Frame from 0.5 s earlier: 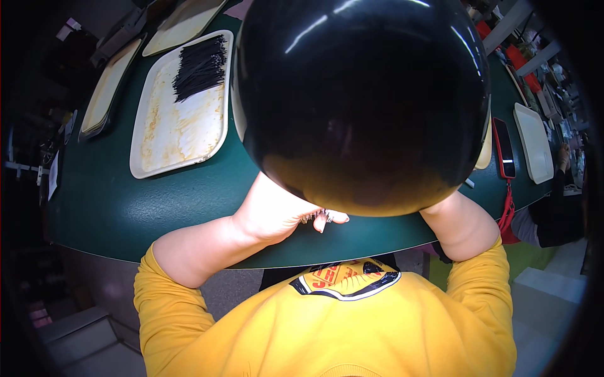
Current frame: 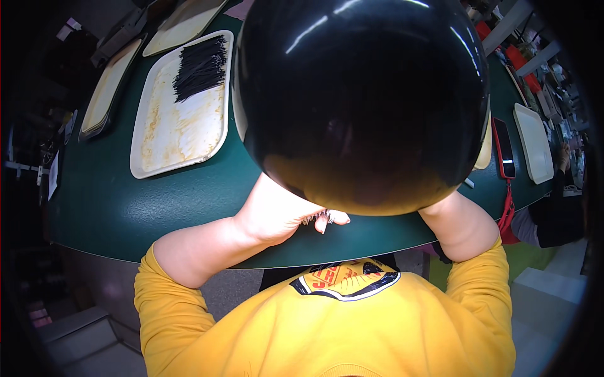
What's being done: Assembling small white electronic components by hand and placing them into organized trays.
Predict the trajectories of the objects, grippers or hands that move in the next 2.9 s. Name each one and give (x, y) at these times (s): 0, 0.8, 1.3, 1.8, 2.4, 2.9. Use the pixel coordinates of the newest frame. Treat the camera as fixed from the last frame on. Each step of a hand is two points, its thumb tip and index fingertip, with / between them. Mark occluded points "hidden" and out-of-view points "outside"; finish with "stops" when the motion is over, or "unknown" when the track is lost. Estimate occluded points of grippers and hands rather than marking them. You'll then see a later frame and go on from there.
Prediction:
bundle of black wires with metal tips: (315, 217) (318, 215) (319, 216) (330, 217) (320, 216) (319, 216)
right hand: (361, 165)/(354, 151) (356, 172)/(345, 140) (356, 174)/(357, 142) (362, 161)/(353, 149) (361, 164)/(358, 139) (375, 162)/(363, 146)

